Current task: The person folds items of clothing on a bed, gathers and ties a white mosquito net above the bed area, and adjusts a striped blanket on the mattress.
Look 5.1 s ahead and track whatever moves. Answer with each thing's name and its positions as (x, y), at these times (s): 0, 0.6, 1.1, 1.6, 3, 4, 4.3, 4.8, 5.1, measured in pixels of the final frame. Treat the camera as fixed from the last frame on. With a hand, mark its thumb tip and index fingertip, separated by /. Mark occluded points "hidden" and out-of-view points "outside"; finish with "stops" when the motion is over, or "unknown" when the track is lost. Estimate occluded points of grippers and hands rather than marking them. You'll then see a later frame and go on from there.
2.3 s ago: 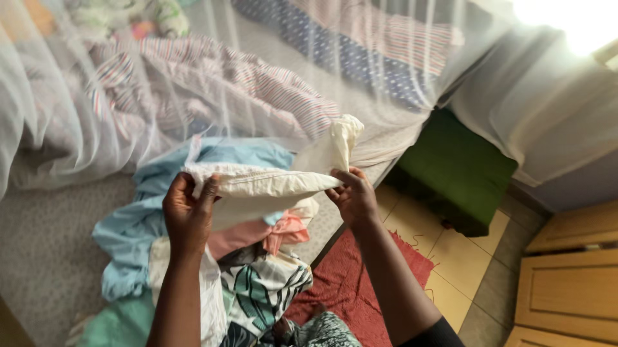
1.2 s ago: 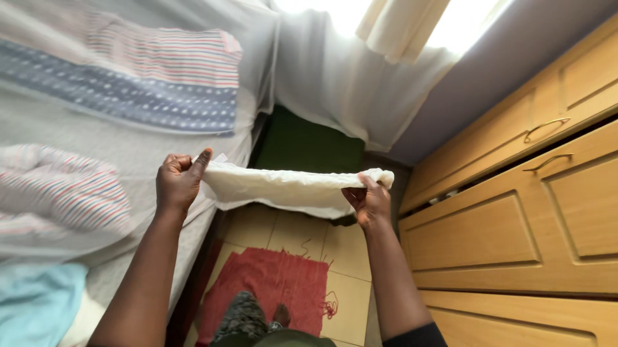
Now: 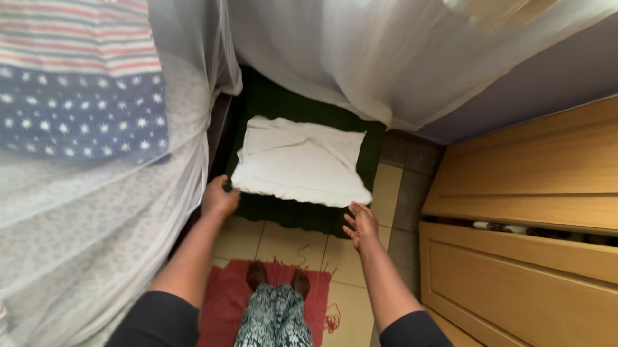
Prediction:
left hand: (237, 188)/(224, 176) (208, 237)/(210, 223) outside outside unknown
right hand: (354, 206)/(354, 200) (265, 204)/(262, 194) outside outside unknown

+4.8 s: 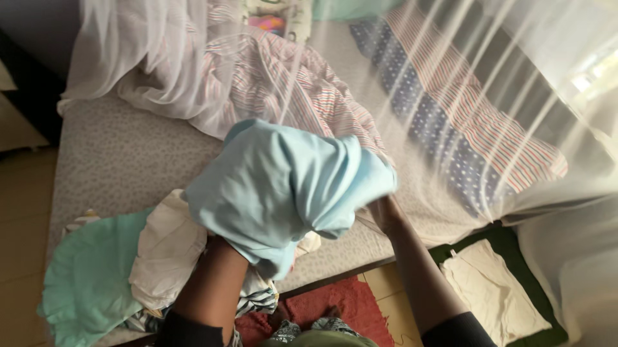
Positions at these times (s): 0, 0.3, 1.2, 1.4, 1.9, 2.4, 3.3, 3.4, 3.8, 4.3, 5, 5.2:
light blue garment: (285, 188) (317, 193) (512, 236) (589, 277) outside (529, 298) (496, 277) stops
left hand: (271, 150)/(280, 143) (322, 157)/(331, 152) (542, 209)/(548, 205) outside outside (523, 271)/(519, 277) outside outside outside (478, 224)/(482, 223) (290, 230)/(281, 219) (281, 234)/(271, 221)
right hand: (369, 182)/(372, 166) (390, 193)/(384, 180) outside outside outside outside outside outside outside (509, 231)/(496, 230) (299, 214)/(292, 210) (278, 222)/(274, 218)

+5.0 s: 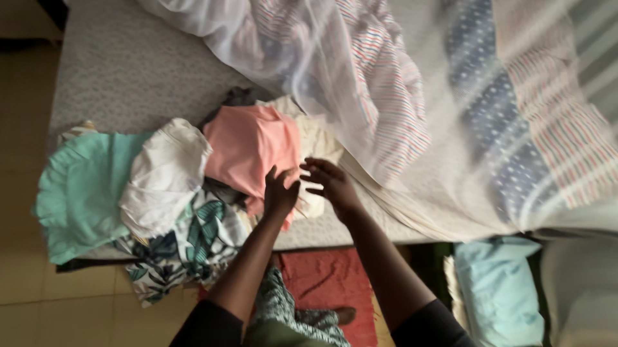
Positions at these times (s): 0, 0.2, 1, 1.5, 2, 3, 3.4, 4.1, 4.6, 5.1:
pink garment: (251, 154) (251, 154) (239, 175) (268, 162) (303, 152) (491, 301) (509, 311) (484, 303) stops
left hand: (298, 183)/(292, 169) (288, 185)/(280, 167) (188, 170)/(192, 166) (198, 154)/(186, 147) (324, 194)/(323, 169) (528, 295)/(520, 292) (557, 304)/(558, 293) (539, 286)/(535, 273) (398, 217)/(399, 211) (275, 203)/(276, 198)
right hand: (313, 169)/(307, 162) (288, 171)/(284, 165) (280, 172)/(292, 174) (286, 136)/(293, 130) (329, 159)/(322, 155) outside/(602, 345) outside (562, 296)/(558, 285) (432, 217)/(426, 207) (297, 206)/(302, 194)

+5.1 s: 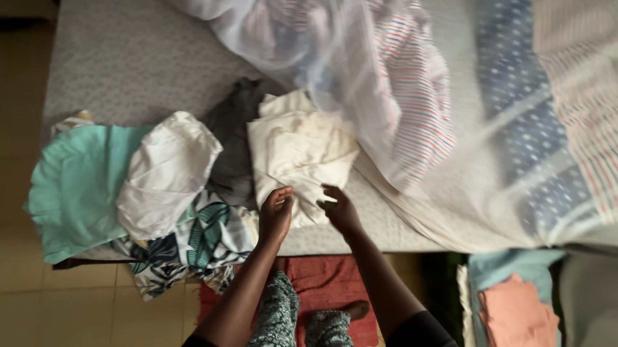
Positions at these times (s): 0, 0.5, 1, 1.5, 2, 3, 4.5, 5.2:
cream garment: (299, 154) (297, 144) (295, 155) (305, 141) (270, 142) (396, 186) (499, 293) (499, 293)
left hand: (291, 198)/(291, 191) (265, 183)/(259, 177) (279, 186)/(272, 188) (295, 158)/(294, 150) (237, 139)/(248, 131) (416, 198)/(410, 178) (595, 317)/(592, 303) (417, 231)/(418, 218)
right hand: (316, 202)/(322, 187) (284, 195)/(286, 170) (307, 173)/(308, 170) (279, 148)/(303, 134) (288, 141)/(280, 137) (506, 230)/(484, 218) (613, 338)/(605, 326) (446, 243)/(435, 228)

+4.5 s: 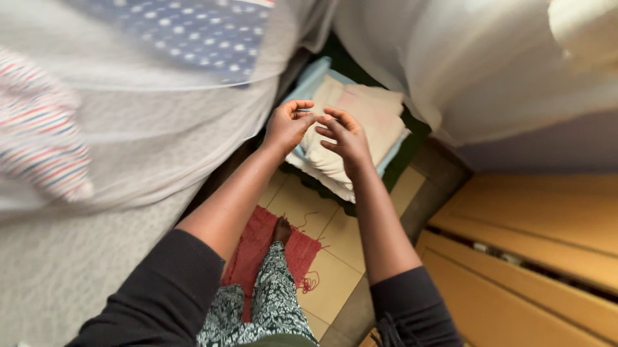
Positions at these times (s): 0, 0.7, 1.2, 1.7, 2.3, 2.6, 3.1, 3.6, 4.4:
left hand: (313, 118)/(310, 107) (80, 263)/(84, 245) outside outside outside outside outside outside outside
right hand: (328, 120)/(327, 113) (80, 255)/(84, 244) outside outside (16, 336)/(54, 321) outside/(44, 343) outside outside outside

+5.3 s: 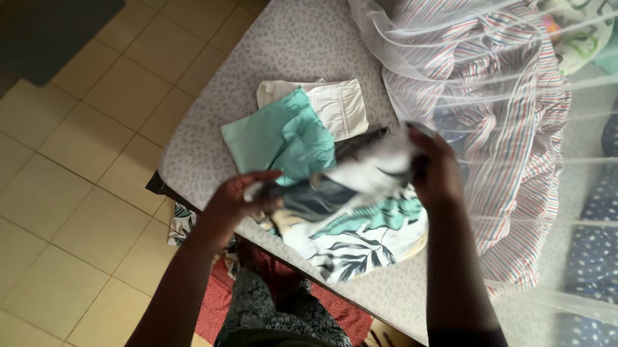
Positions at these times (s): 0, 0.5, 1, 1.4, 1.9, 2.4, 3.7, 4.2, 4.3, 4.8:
leaf-print garment: (348, 207) (275, 155) (282, 173) (290, 169) (230, 183) (295, 221) (311, 241) (321, 312) (326, 332) outside
mint green garment: (280, 140) (280, 140) (255, 91) (260, 87) (283, 65) (292, 81) (407, 128) (516, 242) (541, 284) outside
white folded shorts: (328, 106) (328, 106) (337, 106) (355, 37) (280, 153) (284, 159) (364, 195) (398, 282) (409, 310) outside
left hand: (277, 212)/(281, 182) (233, 141)/(203, 126) (251, 148)/(224, 130) (245, 142)/(236, 145) (209, 148)/(228, 158) (279, 150)/(271, 151) (362, 184)/(350, 177) (421, 293)/(410, 264) (439, 329)/(427, 295) outside
right hand: (414, 136)/(405, 127) (323, 104)/(328, 99) (329, 109)/(329, 118) (334, 31)/(339, 27) (287, 95)/(297, 82) (298, 146)/(324, 146) (390, 219)/(380, 217) (428, 342)/(411, 323) outside outside

